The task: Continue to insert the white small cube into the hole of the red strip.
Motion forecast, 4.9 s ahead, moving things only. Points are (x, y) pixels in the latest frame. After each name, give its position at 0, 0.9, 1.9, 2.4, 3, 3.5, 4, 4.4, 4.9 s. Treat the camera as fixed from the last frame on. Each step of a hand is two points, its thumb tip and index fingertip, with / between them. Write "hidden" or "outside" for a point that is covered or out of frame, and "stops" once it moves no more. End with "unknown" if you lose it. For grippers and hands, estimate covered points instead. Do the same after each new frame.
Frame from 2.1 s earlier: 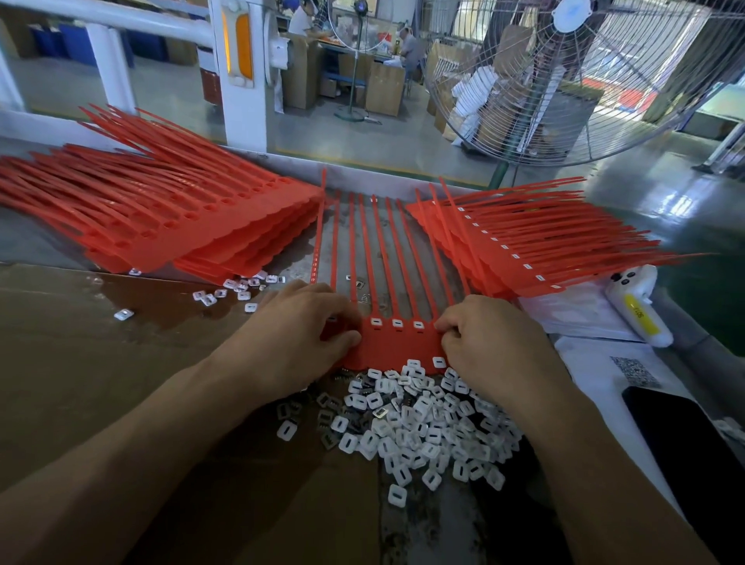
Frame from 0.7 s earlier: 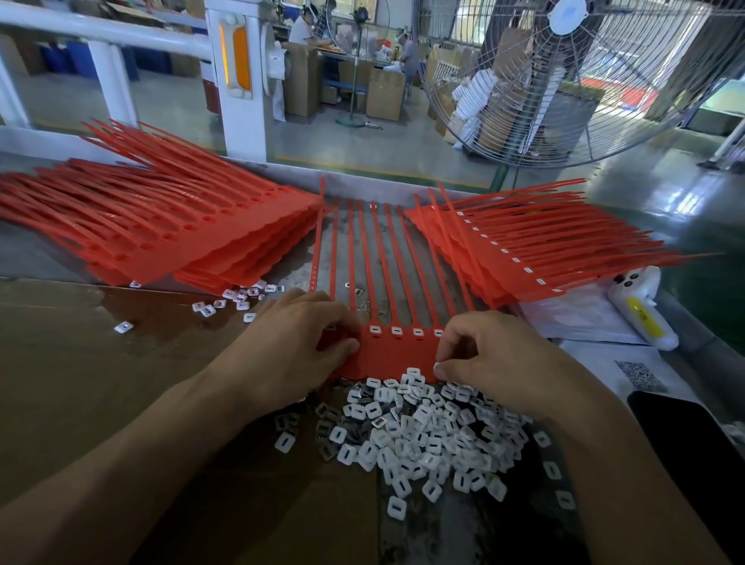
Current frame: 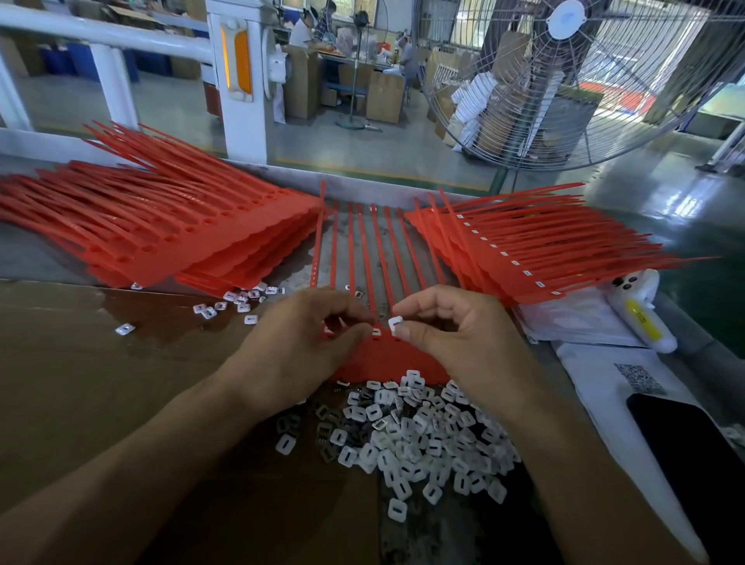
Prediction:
small white square insert: (395, 324) (381, 314) (473, 318) (444, 327) (436, 332) stops
left hand: (369, 326)/(377, 324) (378, 310)/(377, 327) (357, 343)/(359, 317) (362, 337)/(368, 317) (380, 363)/(392, 340) (381, 364)/(391, 340) stops
right hand: (394, 326)/(393, 314) (380, 318)/(371, 303) (473, 312)/(469, 306) (446, 321)/(440, 315) (440, 328)/(434, 320) (453, 319)/(442, 312) (455, 332)/(433, 327) (459, 334)/(435, 327) (452, 340)/(439, 336)

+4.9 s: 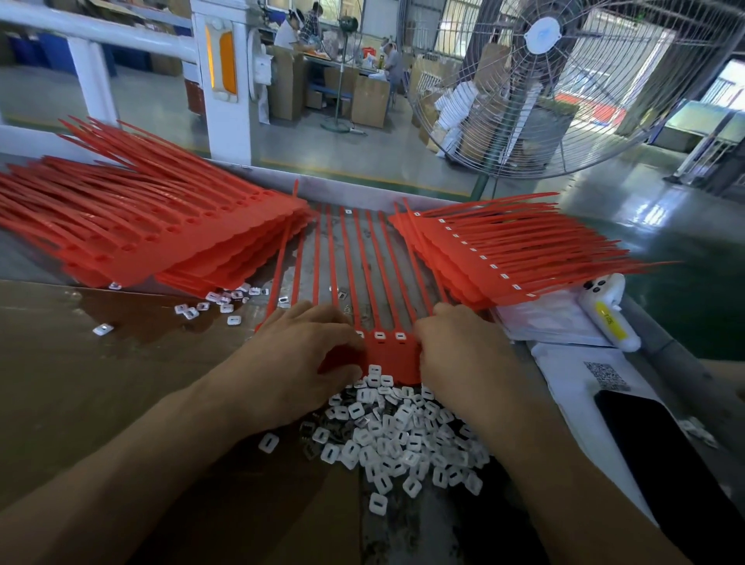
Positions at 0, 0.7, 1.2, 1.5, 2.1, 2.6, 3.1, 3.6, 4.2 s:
left hand: (365, 369)/(375, 340) (364, 367)/(375, 337) (366, 366)/(377, 339) (362, 359)/(381, 340) (367, 366)/(388, 353) (368, 366)/(380, 358) (332, 314)/(331, 314) (243, 286)/(250, 290) (345, 356)/(359, 353)
right hand: (433, 340)/(421, 337) (439, 338)/(413, 329) (439, 346)/(413, 334) (413, 358)/(407, 355) (384, 379)/(384, 367) (433, 335)/(417, 336) (424, 337)/(411, 340) (390, 364)/(378, 361) (356, 378)/(354, 378)

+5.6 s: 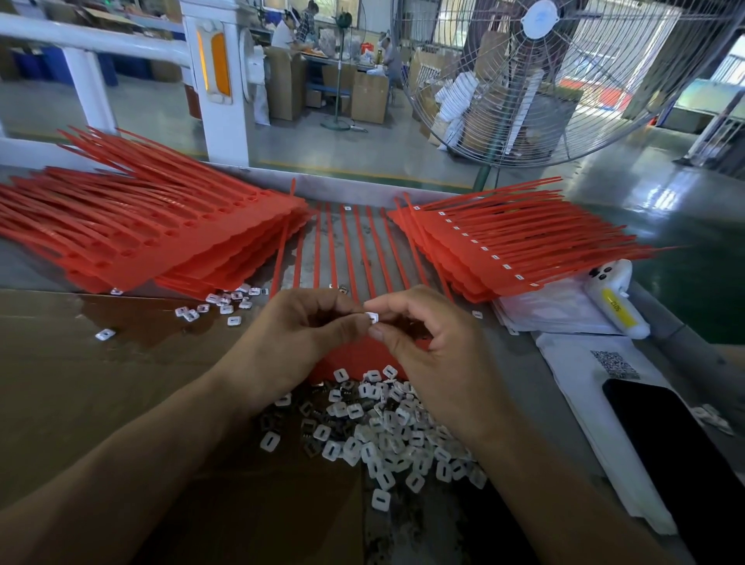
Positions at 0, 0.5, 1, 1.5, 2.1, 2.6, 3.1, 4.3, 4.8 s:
small white square insert: (372, 317) (416, 305) (447, 327) (442, 329) (442, 331) (440, 330) hidden hidden hidden
small white square insert: hidden hidden hidden hidden hidden hidden hidden (389, 374) (377, 392)
left hand: (371, 319)/(375, 329) (366, 328)/(365, 343) (367, 345)/(364, 356) (367, 350)/(369, 353) (368, 352)/(371, 353) (367, 355)/(369, 355) (368, 356)/(372, 353) (362, 365)/(372, 361) (358, 360)/(369, 357)
right hand: (374, 332)/(366, 307) (418, 309)/(413, 294) (447, 323)/(440, 316) (441, 327)/(431, 315) (451, 330)/(438, 324) (450, 333)/(434, 329) (461, 334)/(440, 329) (386, 388)/(387, 374) (379, 392)/(379, 388)

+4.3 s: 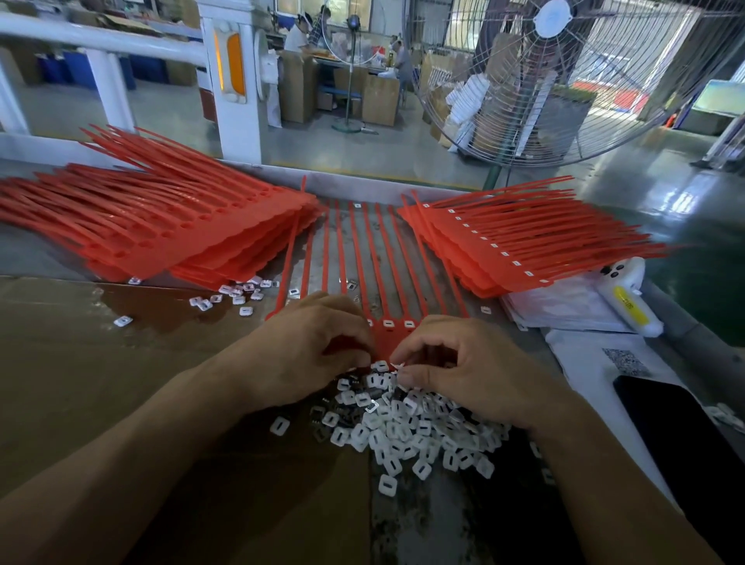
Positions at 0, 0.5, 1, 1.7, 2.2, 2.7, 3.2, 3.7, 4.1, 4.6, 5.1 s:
small white square insert: (397, 366) (386, 383) (387, 340) (389, 325) (381, 323) (409, 305) (461, 292) (463, 305) (465, 314) (467, 325) (466, 325)
left hand: (371, 356)/(381, 352) (366, 351)/(378, 349) (386, 347)/(387, 341) (371, 330)/(382, 330) (378, 324)/(380, 330) (380, 327)/(385, 328) (376, 334)/(375, 341) (376, 340)/(376, 345) stops
right hand: (394, 379)/(395, 366) (388, 383)/(387, 379) (391, 339)/(390, 340) (391, 334)/(389, 319) (382, 329)/(384, 323) (408, 306)/(404, 294) (461, 294)/(461, 282) (476, 305)/(476, 303) (467, 312)/(461, 302) (470, 320)/(464, 308) (488, 327)/(460, 317)

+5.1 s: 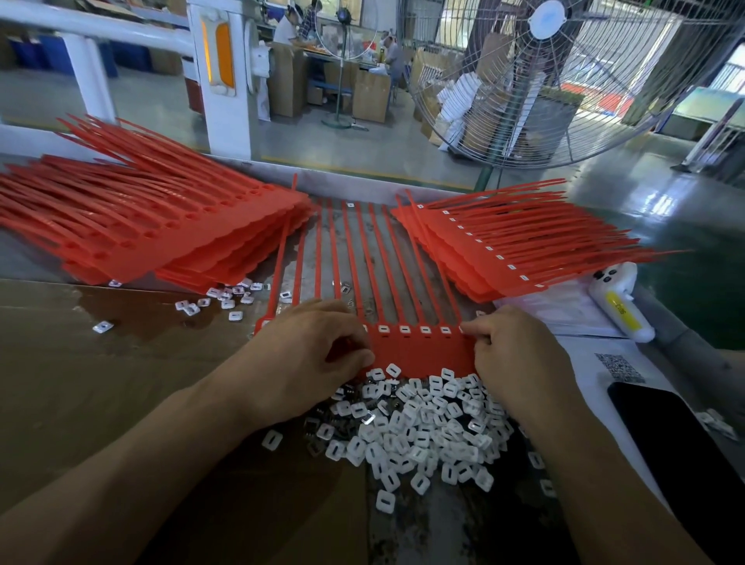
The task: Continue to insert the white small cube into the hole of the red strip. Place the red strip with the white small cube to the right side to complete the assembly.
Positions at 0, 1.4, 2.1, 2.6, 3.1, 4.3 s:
red strip of plastic seals: (377, 345) (386, 338) (370, 328) (381, 295) (414, 294) (466, 234)
small white square insert: (425, 330) (440, 304) (423, 307) (444, 274) (471, 283) (505, 261)
small white square insert: (445, 330) (459, 296) (443, 298) (467, 274) (494, 283) (518, 271)
small white square insert: (462, 330) (481, 282) (466, 286) (493, 271) (521, 281) (536, 280)
left hand: (374, 351)/(374, 353) (312, 302)/(291, 296) (301, 241)/(291, 244) (285, 233)/(275, 227) (318, 254)/(316, 235) (356, 328)/(375, 301)
right hand: (485, 332)/(456, 321) (483, 285)/(485, 283) (465, 288)/(470, 289) (481, 275)/(485, 266) (494, 284)/(484, 304) (503, 282)/(487, 314)

